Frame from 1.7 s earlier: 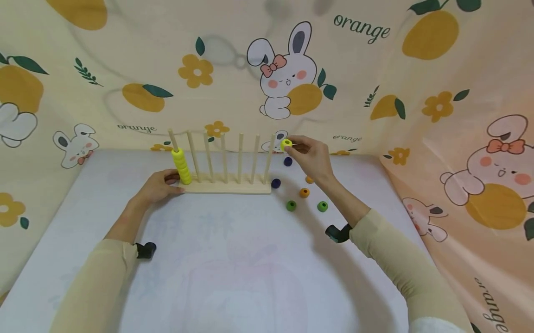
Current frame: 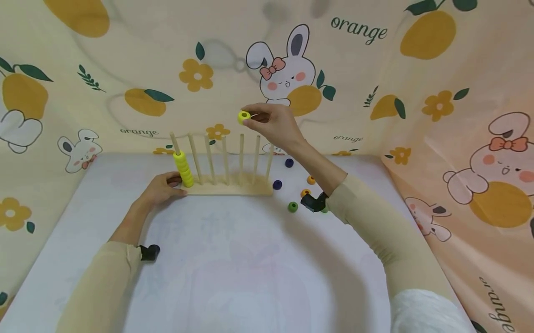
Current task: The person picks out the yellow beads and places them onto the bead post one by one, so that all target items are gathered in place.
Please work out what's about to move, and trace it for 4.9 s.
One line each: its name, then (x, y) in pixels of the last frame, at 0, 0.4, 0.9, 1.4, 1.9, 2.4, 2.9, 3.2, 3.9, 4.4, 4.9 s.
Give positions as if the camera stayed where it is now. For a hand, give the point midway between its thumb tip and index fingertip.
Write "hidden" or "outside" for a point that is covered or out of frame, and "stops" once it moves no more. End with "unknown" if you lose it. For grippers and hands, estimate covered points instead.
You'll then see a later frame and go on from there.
yellow bead: (244, 117) (229, 116) (210, 120) (192, 122) (180, 125) (171, 127) (171, 134) (171, 136) (177, 151) stops
left hand: (190, 183) (190, 184) (190, 184) (190, 183) (190, 183) (189, 182) (190, 183) (191, 183) (190, 183) (188, 179) (178, 181)
right hand: (248, 118) (233, 117) (214, 121) (198, 122) (185, 125) (176, 127) (177, 134) (177, 135) (185, 120) (208, 115) (243, 124)

